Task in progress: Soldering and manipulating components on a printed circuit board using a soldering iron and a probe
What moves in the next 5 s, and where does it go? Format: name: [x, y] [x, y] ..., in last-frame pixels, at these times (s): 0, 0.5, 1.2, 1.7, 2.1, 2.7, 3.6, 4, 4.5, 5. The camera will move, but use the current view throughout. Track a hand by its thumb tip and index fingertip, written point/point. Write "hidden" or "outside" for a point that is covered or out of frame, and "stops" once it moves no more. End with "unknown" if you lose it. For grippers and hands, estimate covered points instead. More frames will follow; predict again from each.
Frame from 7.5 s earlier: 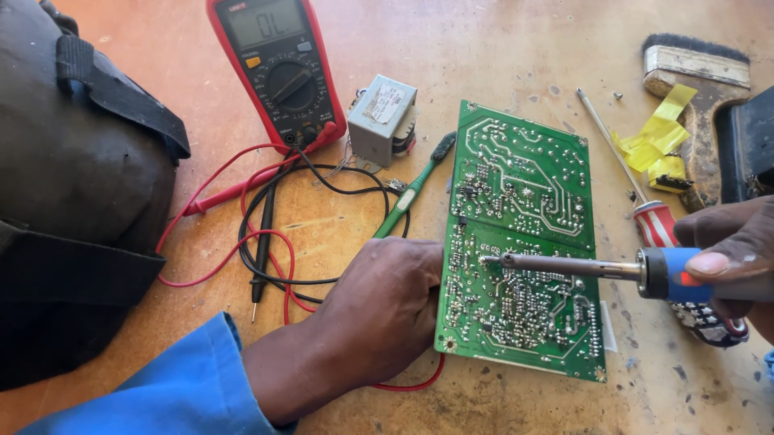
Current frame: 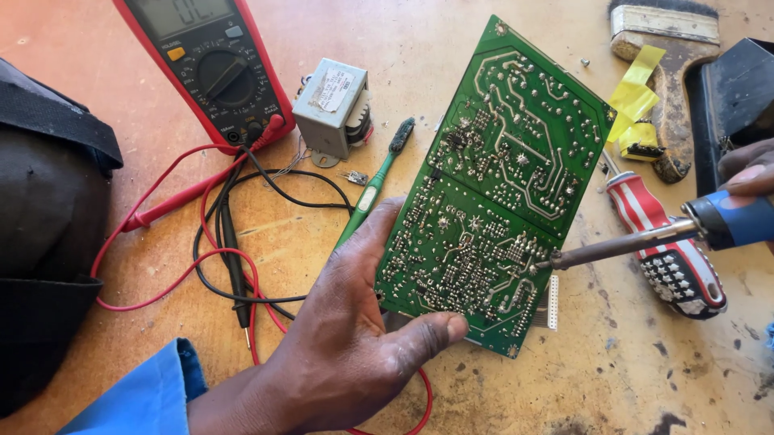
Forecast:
green and yellow circuit board: [493, 193] [502, 194] [505, 205] [501, 204] [505, 200] [500, 217] [554, 267] [562, 280] [550, 252] [542, 247]
blue and grey soldering iron: hidden hidden [711, 231] [716, 239] [701, 237] [674, 236] [686, 241] outside [702, 94] [758, 48]
flat metal heatsink plate: hidden hidden hidden hidden hidden hidden [525, 259] [557, 281] [556, 258] [533, 253]
left hand: [474, 313]/[457, 220] [465, 322]/[436, 203] [458, 335]/[455, 214] [460, 338]/[442, 222] [458, 330]/[445, 205] [407, 350]/[481, 204] [521, 289]/[498, 290] [542, 316]/[520, 309] [545, 307]/[540, 287] [517, 285]/[512, 268]

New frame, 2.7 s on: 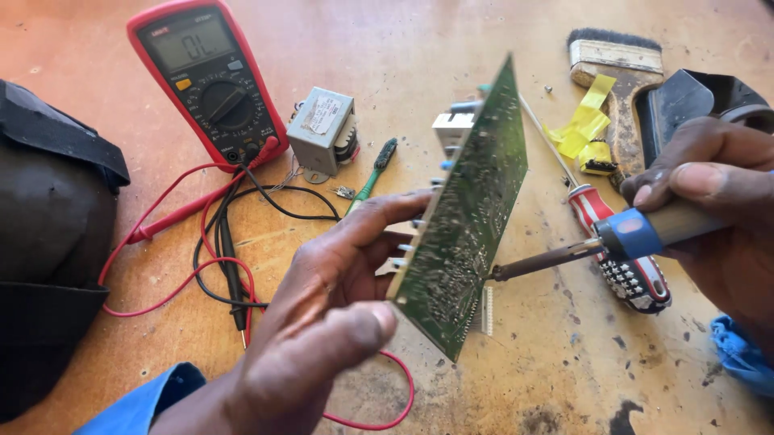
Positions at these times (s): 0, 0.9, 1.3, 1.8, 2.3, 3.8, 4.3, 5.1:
green and yellow circuit board: [466, 211] [513, 253] [521, 265] [514, 245] [504, 238] [532, 248] [514, 260] [503, 261]
blue and grey soldering iron: [629, 234] [639, 239] [711, 180] [630, 112] [682, 75] hidden outside outside
clear-handled tester screwdriver: hidden hidden [649, 249] [649, 249] [649, 249] outside [716, 404] [601, 429]
flat metal heatsink plate: hidden [493, 263] [511, 287] [508, 267] [491, 263] [527, 269] [543, 273] [535, 272]
left hand: [388, 316]/[454, 204] [485, 272]/[469, 277] [506, 297]/[490, 294] [511, 292]/[507, 276] [484, 271]/[482, 259] [524, 271]/[531, 257] [532, 281]/[534, 285] [529, 269]/[520, 279]
right hand: [684, 176]/[658, 198] [697, 199]/[674, 190] [745, 168]/[679, 143] [597, 267]/[620, 181] [637, 164]/[662, 111] [765, 158]/outside [756, 391]/outside [620, 422]/outside

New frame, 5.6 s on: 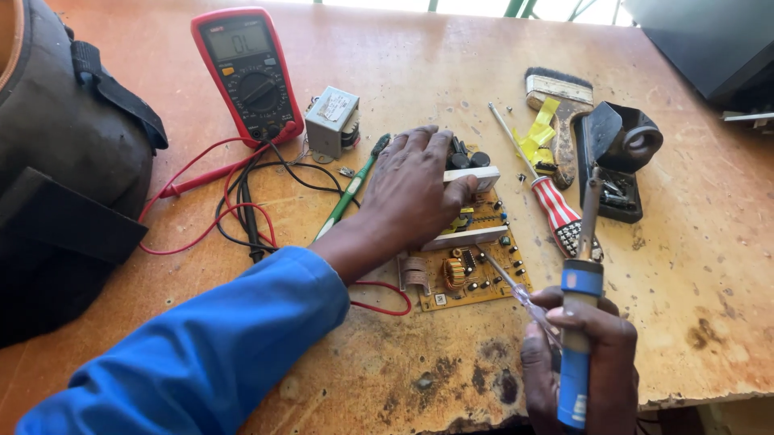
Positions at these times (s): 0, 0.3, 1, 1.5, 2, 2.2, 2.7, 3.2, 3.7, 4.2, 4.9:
green and yellow circuit board: [463, 227] [464, 229] [465, 228] [465, 224] [465, 224] [466, 227] [466, 226] [468, 223] [468, 224] [475, 217] [497, 200]
blue and grey soldering iron: [582, 280] [577, 268] [551, 257] [565, 260] [567, 249] [574, 206] [579, 203] [625, 247] [728, 218] [773, 135] [738, 106]
clear-handled tester screwdriver: [525, 300] [518, 291] [505, 277] [510, 283] [510, 276] [516, 263] [521, 259] [534, 292] [620, 254] [682, 175] [660, 177]
flat metal heatsink plate: [466, 238] [466, 238] [466, 238] [466, 238] [466, 238] [466, 238] [466, 238] [466, 238] [487, 222] [489, 200] [484, 171]
left hand: [479, 182]/[452, 141] [466, 187]/[449, 157] [467, 189]/[453, 152] [468, 189]/[453, 153] [466, 188]/[450, 158] [465, 188]/[450, 159] [469, 190]/[455, 158] [470, 183]/[444, 154] [510, 233]/[485, 212] [500, 214]/[480, 209] [479, 174]/[470, 181]
right hand: [537, 331]/[567, 320] [526, 312]/[551, 308] [522, 308]/[527, 303] [522, 314]/[542, 301] [533, 296]/[545, 296] [540, 265]/[565, 251] [546, 264]/[570, 250] [564, 297]/[614, 297] [647, 252]/[690, 255] [707, 184]/[727, 162] [643, 189]/[702, 164]

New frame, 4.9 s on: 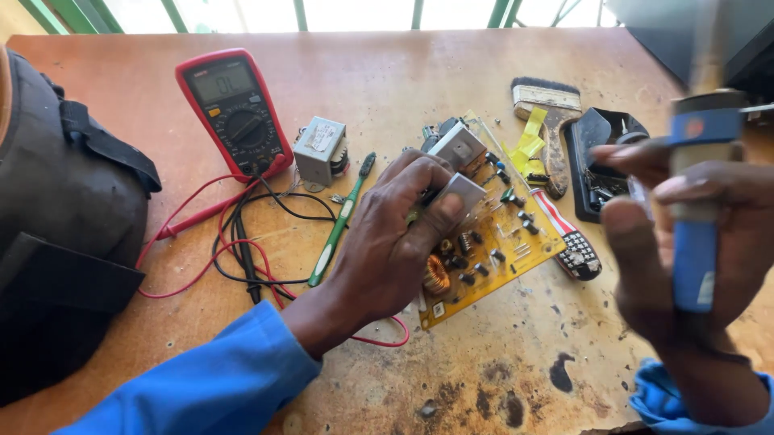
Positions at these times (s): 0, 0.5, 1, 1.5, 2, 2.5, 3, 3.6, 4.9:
green and yellow circuit board: [478, 224] [438, 220] [431, 199] [434, 198] [414, 197] [408, 172] [380, 189] [395, 203] [407, 196]
blue and grey soldering iron: [706, 123] [480, 78] [486, 22] [448, 88] [421, 105] [430, 101] [388, 133] [431, 112] outside
flat metal heatsink plate: [460, 199] [402, 191] [351, 177] [353, 195] [332, 211] [310, 202] [312, 243] hidden [737, 180]
left hand: [457, 199]/[450, 205] [407, 179]/[406, 190] [318, 139]/[344, 151] [344, 162]/[362, 164] [317, 146]/[365, 174] [286, 133]/[348, 135] [362, 149]/[376, 168] [343, 168]/[354, 175] [494, 250]/[498, 211]
right hand: [620, 208]/[677, 182] [445, 177]/[497, 151] [454, 116]/[503, 98] [429, 172]/[461, 152] [413, 197]/[431, 168] [367, 216]/[422, 160] [337, 260]/[383, 188] [383, 209]/[425, 169] outside

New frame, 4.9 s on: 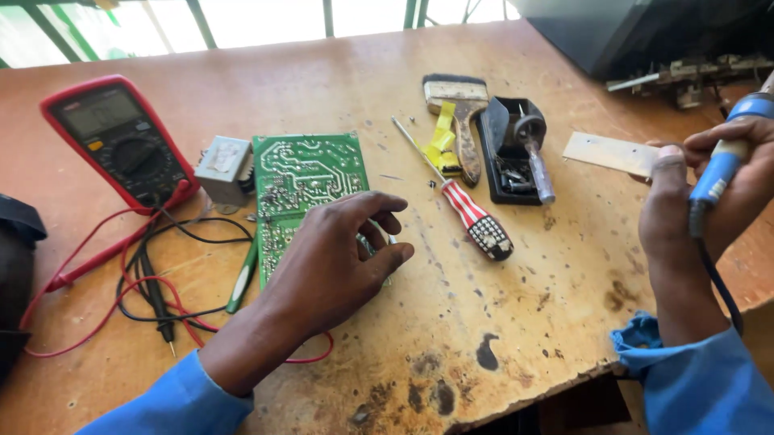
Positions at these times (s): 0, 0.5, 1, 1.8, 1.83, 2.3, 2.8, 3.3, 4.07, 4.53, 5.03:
green and yellow circuit board: [308, 205] [308, 205] [320, 216] [317, 212] [318, 212] [323, 190] [434, 170] [458, 181] [363, 233] [347, 227] [343, 232]
blue and grey soldering iron: [752, 111] [653, 136] [521, 72] [381, 133] [384, 133] [358, 142] hidden hidden [411, 157] [402, 157] [398, 155]
flat metal heatsink plate: [611, 153] [575, 179] [555, 178] [497, 175] stops
left hand: [409, 250]/[410, 211] [454, 272]/[461, 219] [279, 224]/[262, 198] [287, 237]/[275, 198] [287, 238]/[274, 196] [306, 294]/[315, 187] [349, 306]/[336, 211] [361, 313]/[356, 229] [338, 310]/[380, 260] [325, 283]/[350, 275] [286, 230]/[262, 218]
right hand: [673, 150]/[713, 140] [608, 167]/[630, 148] [488, 131]/[513, 112] [370, 208]/[387, 161] [370, 209]/[388, 160] [379, 214]/[384, 157] [511, 296]/[495, 257] [540, 348]/[519, 301] [399, 216]/[423, 163] [394, 229]/[411, 172] [389, 223]/[404, 177]

